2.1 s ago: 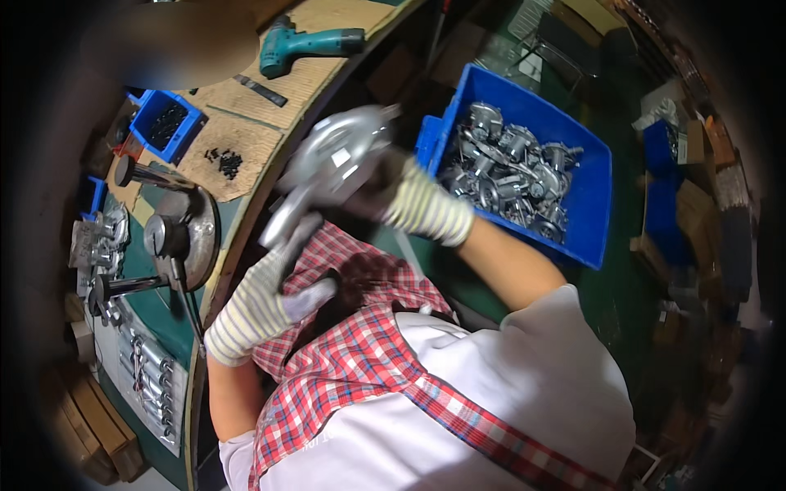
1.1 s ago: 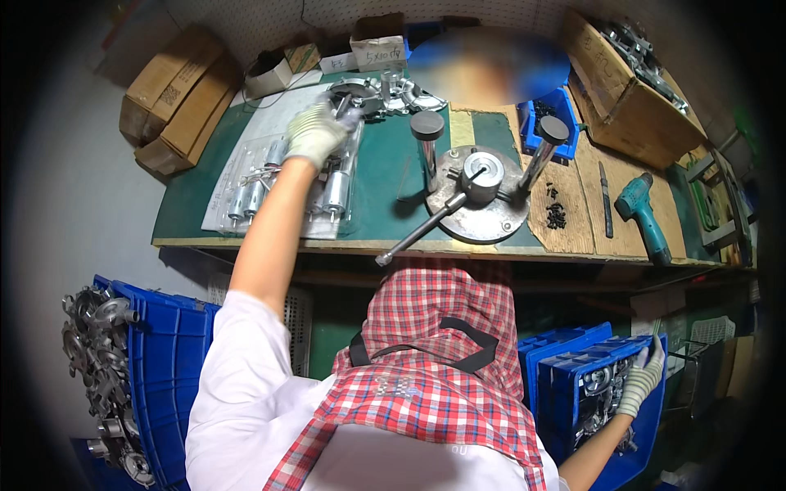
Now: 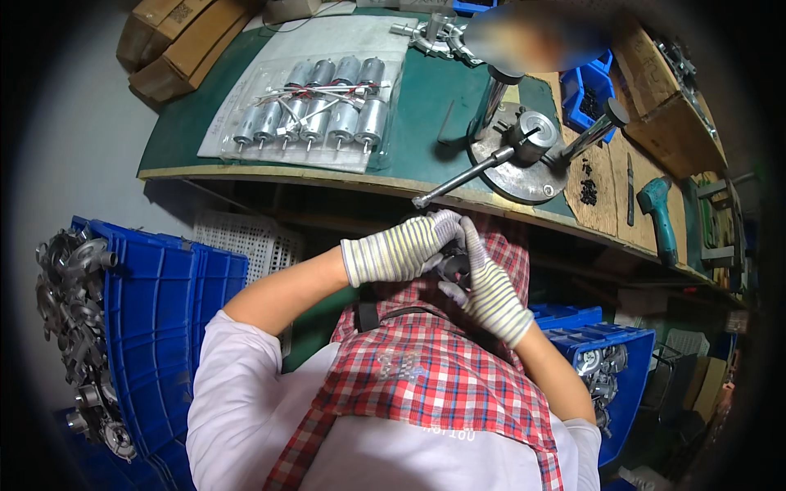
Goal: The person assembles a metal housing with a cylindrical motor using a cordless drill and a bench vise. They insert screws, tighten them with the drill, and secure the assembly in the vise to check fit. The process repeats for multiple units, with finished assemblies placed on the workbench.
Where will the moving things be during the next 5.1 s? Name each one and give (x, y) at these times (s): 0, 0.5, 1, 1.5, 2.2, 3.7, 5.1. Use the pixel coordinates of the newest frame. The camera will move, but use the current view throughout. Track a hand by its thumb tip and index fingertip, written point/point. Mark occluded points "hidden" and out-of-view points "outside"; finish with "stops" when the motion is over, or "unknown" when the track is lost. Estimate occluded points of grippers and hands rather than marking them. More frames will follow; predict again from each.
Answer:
round silver metal housing with spout: (452, 260) (431, 254) (437, 257) (451, 256) (459, 292) (500, 268) (419, 170)
silver cylindrical motor: (249, 124) (249, 124) (246, 124) (273, 94) (467, 276) hidden hidden
left hand: (445, 261)/(459, 239) (405, 164)/(410, 151) (257, 121)/(244, 108) (307, 93)/(211, 58) (458, 297)/(470, 251) (477, 303)/(487, 260) (440, 174)/(433, 134)
right hand: (446, 291)/(459, 229) (434, 286)/(445, 247) (452, 276)/(461, 247) (498, 266)/(528, 223) (477, 298)/(497, 272) (500, 287)/(490, 273) (589, 208)/(595, 199)

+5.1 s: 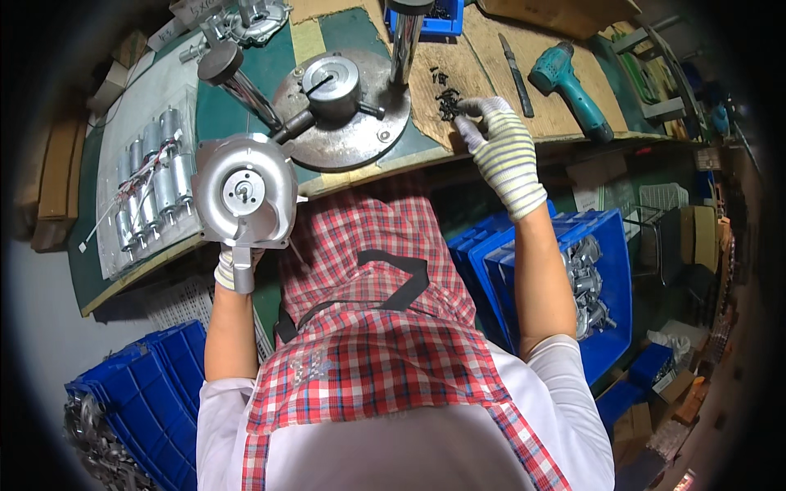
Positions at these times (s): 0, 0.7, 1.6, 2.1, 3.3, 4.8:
round silver metal housing with spout: (246, 193) (325, 221) (352, 231) (354, 224) (329, 223) (344, 214)
small black screw: hidden hidden (358, 224) (365, 211) (339, 208) (352, 197)
left hand: (268, 181)/(238, 151) (278, 206)/(315, 178) (356, 242)/(344, 207) (336, 227)/(336, 198) (337, 231)/(318, 199) (325, 232)/(318, 201)
right hand: (460, 121)/(464, 106) (446, 48)/(456, 48) (372, 235)/(372, 214) (448, 82)/(457, 72) (436, 75)/(441, 72) (428, 77)/(439, 74)

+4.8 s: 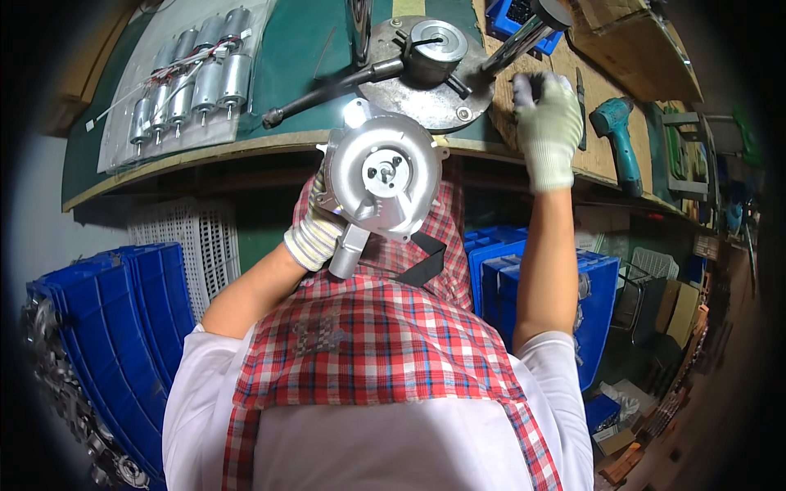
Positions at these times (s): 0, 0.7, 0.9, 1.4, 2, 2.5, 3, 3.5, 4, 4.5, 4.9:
round silver metal housing with spout: (384, 174) (399, 187) (385, 190) (323, 227) (319, 216) (322, 216) (330, 219) stops
teal cordless drill: (617, 136) (617, 136) (617, 136) (611, 116) (612, 245) (463, 261) (464, 256) (477, 267) (461, 264) (462, 265) (460, 272)
small black screw: (397, 161) (416, 177) (399, 180) (331, 221) (328, 210) (333, 211) (338, 215) stops
small black screw: (371, 173) (393, 187) (375, 189) (318, 226) (313, 213) (317, 211) (325, 217) stops
small black screw: hidden (409, 204) (394, 204) (329, 237) (323, 226) (325, 226) stops
left hand: (359, 186)/(359, 153) (374, 182)/(376, 153) (364, 197)/(361, 159) (313, 219)/(308, 205) (292, 191)/(302, 186) (305, 202)/(312, 190) (323, 226)/(317, 194) (315, 232)/(317, 190) stops
right hand: (516, 79)/(525, 80) (426, 233)/(416, 203) (450, 225)/(429, 200) (612, 138)/(627, 116) (559, 285)/(557, 245) (445, 301)/(433, 282) (448, 298)/(432, 278) (454, 307)/(442, 280) (455, 292)/(438, 266) (454, 299)/(440, 273) (453, 302)/(441, 276)

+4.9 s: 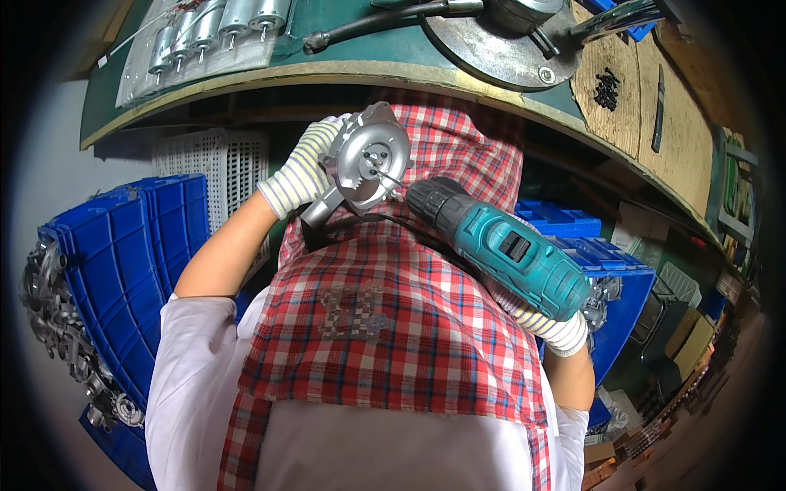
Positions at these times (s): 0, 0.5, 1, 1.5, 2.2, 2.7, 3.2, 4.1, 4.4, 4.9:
round silver metal housing with spout: (372, 160) (374, 159) (376, 156) outside outside outside outside outside outside outside
teal cordless drill: (508, 250) (509, 248) (504, 244) (697, 290) (719, 159) (705, 155) (705, 155) (705, 155) (705, 155) (684, 130)
steel vise lever: (392, 20) (392, 20) (392, 20) hidden hidden hidden hidden (575, 102) (633, 97) (634, 90)
small black screw: (383, 156) (384, 154) (386, 151) outside hidden hidden hidden hidden hidden hidden
small black screw: (367, 155) (368, 154) (370, 151) outside hidden hidden hidden hidden hidden hidden
small black screw: (372, 171) (373, 170) (376, 168) outside hidden hidden hidden hidden hidden hidden
left hand: (354, 173)/(358, 128) (355, 174)/(358, 123) (356, 166)/(361, 127) outside outside (443, 1)/outside outside (510, 4)/outside outside (488, 44)/outside
right hand: (493, 282)/(488, 252) (495, 283)/(486, 256) (494, 285)/(487, 260) (653, 282)/(675, 251) (699, 158)/(730, 158) (654, 104)/(659, 80) (327, 57)/(332, 51) (536, 142)/(542, 116) (629, 122)/(649, 98) (680, 157)/(699, 142)

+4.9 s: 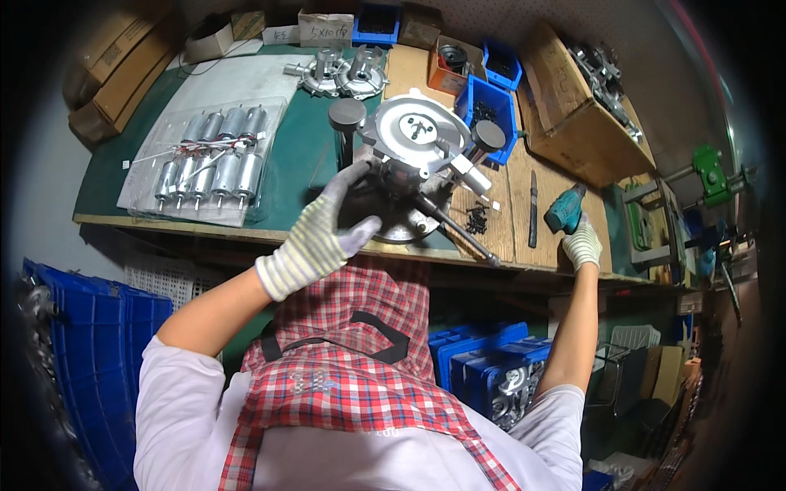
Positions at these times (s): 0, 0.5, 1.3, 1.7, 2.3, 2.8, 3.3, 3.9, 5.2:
teal cordless drill: (566, 211) (620, 107) (537, 36) (517, 47) (482, 31) (467, 25) (519, 27) (523, 41) (516, 44)
left hand: (373, 219)/(358, 166) (487, 72)/(489, 8) (503, 109)/(493, 61) (498, 94)/(503, 42) (497, 80)/(489, 28) (489, 78)/(482, 32) (516, 49)/(521, 8) (519, 85)/(536, 42) (511, 98)/(516, 44)
right hand: (569, 235)/(585, 212) (604, 154)/(607, 130) (590, 86)/(548, 44) (546, 53)/outside (540, 38)/outside (535, 35)/outside (550, 33)/outside (543, 43)/outside (565, 24)/outside

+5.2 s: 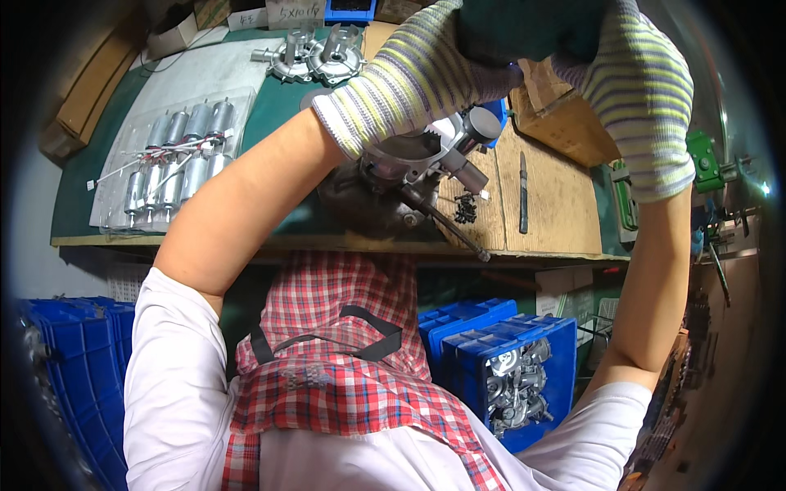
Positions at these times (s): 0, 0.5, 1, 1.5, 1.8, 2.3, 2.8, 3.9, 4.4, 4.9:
teal cordless drill: (526, 27) (511, 15) (504, 28) (503, 30) (513, 24) (491, 15) (517, 27) (507, 29) (473, 5) (639, 186)
left hand: (516, 88)/(522, 26) (526, 51)/(531, 7) (534, 95)/(542, 23) (527, 100)/(526, 100) (518, 94)/(517, 85) (480, 100)/(485, 75) (477, 89)/(480, 64) (522, 95)/(516, 15) (525, 75)/(505, 14) (503, 251)/(542, 246)
right hand: (581, 9)/outside outside (588, 8)/outside (594, 28)/outside (592, 48)/outside (571, 30)/outside (586, 51)/outside (568, 16)/outside (564, 23)/outside (604, 183)/(627, 157)

